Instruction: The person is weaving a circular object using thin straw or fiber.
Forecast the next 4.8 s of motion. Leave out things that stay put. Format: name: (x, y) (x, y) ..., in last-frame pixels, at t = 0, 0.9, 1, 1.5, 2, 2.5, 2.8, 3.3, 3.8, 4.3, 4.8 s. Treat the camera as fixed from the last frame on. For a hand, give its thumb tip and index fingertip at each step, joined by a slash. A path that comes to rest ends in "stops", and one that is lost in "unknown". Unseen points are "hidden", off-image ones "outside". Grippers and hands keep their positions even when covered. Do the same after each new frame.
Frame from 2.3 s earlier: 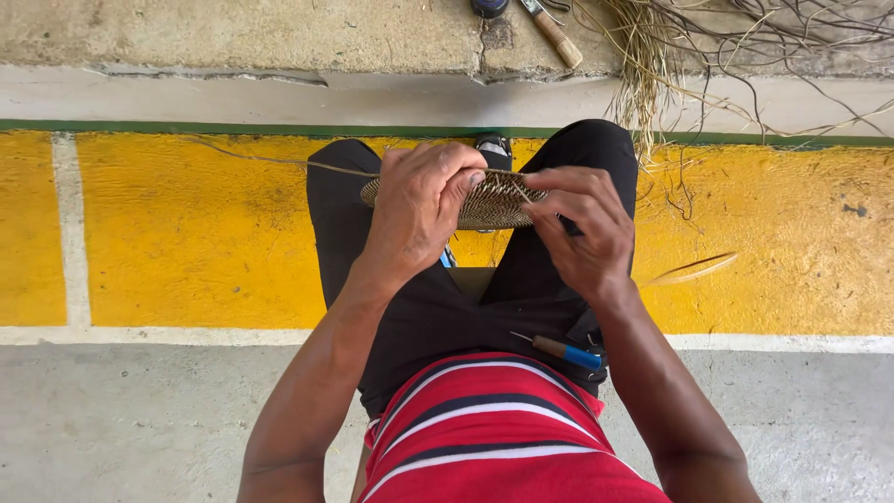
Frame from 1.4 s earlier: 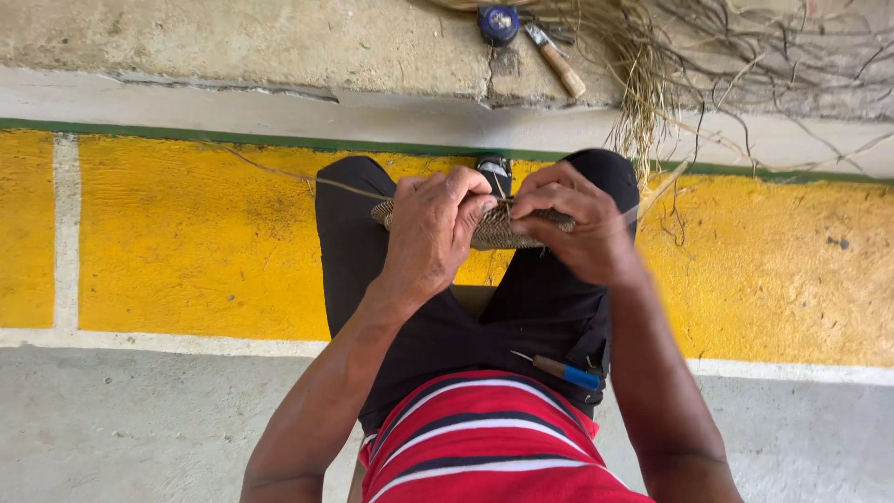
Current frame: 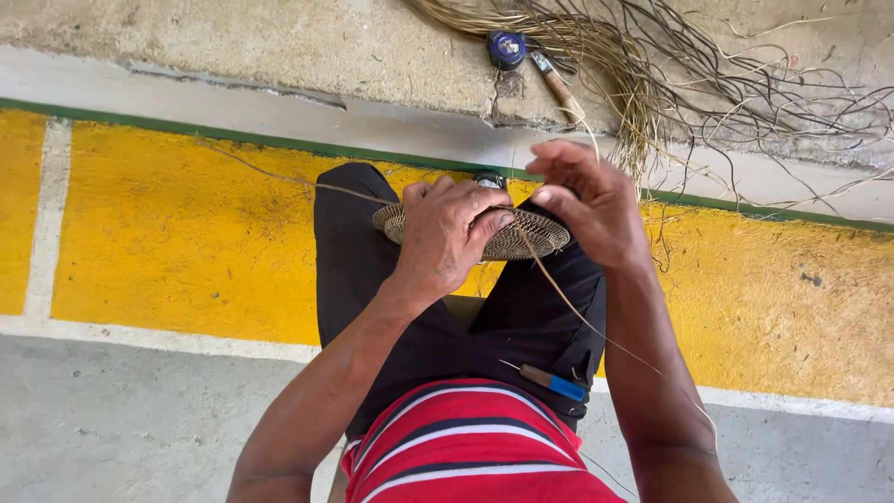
thin pale weaving fiber strand: (584, 126) (507, 182) (505, 184) (566, 305) (674, 92) (560, 197) (478, 189) (535, 125) (547, 134) (545, 150) (543, 160)
left hand: (513, 218)/(508, 204) (502, 212)/(511, 204) (503, 209)/(509, 205) (510, 214)/(508, 207) (508, 216)/(509, 200) (504, 198)/(504, 203) (507, 199)/(500, 207) (491, 213)/(506, 192) (488, 215)/(508, 191) (485, 219)/(509, 192) (489, 224)/(509, 196)
right hand: (536, 192)/(537, 151) (528, 169)/(525, 158) (517, 171)/(508, 168) (876, 25)/(810, 41) (617, 174)/(614, 169) (576, 218)/(568, 224) (523, 221)/(519, 228) (544, 232)/(555, 225) (523, 228)/(537, 221) (510, 228)/(523, 219) (509, 228)/(520, 221)

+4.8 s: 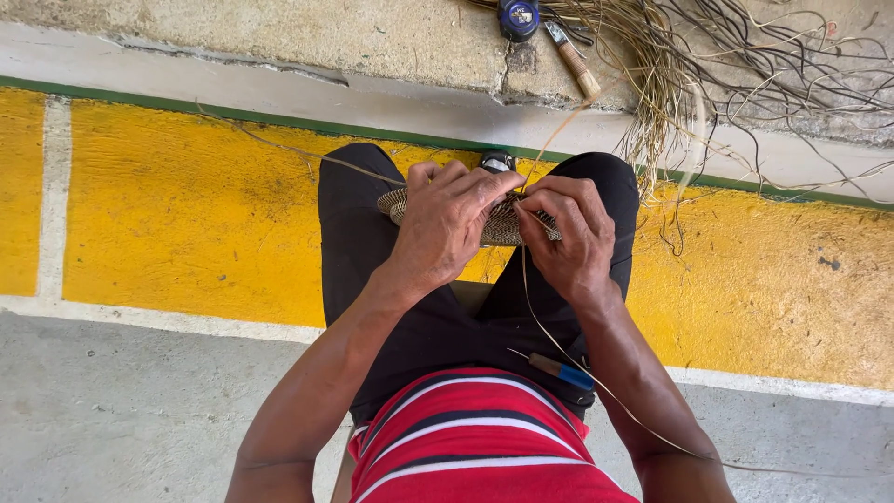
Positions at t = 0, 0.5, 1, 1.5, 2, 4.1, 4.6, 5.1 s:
round woven straw disc: (476, 214) (477, 214) (492, 231) (483, 227) (482, 225) (476, 227) (470, 220) (471, 219)
thin pale weaving fiber strand: (556, 134) (550, 154) (541, 304) (544, 289) (513, 168) (568, 146) (545, 129) (543, 119)
left hand: (496, 203)/(518, 173) (495, 208)/(521, 177) (496, 233)/(504, 222) (500, 227)/(505, 213) (502, 218)/(503, 204) (487, 210)/(504, 189) stops
right hand: (518, 207)/(529, 200) (513, 215)/(524, 204) (521, 228)/(511, 216) (524, 175)/(516, 179) (521, 102)/(517, 116) outside (568, 227)/(583, 219) (525, 218)/(543, 209)

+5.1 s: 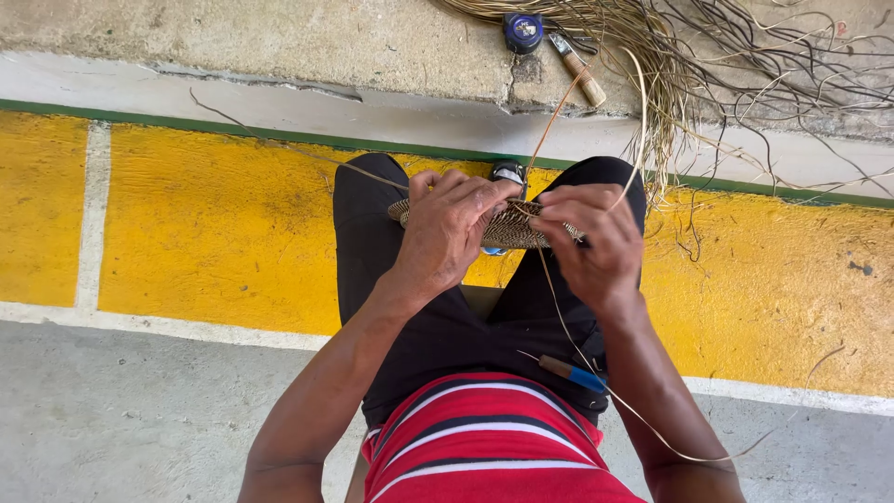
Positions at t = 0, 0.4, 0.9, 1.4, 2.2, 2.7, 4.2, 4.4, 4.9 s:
round woven straw disc: (483, 222) (483, 222) (483, 226) (497, 239) (496, 238) (494, 240) (503, 234) (493, 237) (464, 238)
thin pale weaving fiber strand: (550, 123) (553, 142) (529, 137) (548, 307) (542, 293) (525, 284) (477, 146) (477, 157) (496, 162)
left hand: (492, 212)/(517, 186) (497, 215)/(516, 185) (504, 218)/(502, 199) (496, 237)/(505, 227) (504, 239)/(506, 228) (507, 238)/(505, 228) (501, 239)/(504, 222) (479, 241)/(472, 207) (430, 231)/(434, 216)
right hand: (535, 219)/(551, 210) (517, 217)/(523, 207) (524, 227)/(529, 213) (519, 230)/(514, 222) (516, 221)/(515, 216) (516, 213)/(523, 220) outside (486, 22)/(488, 38) (534, 250)/(508, 230)

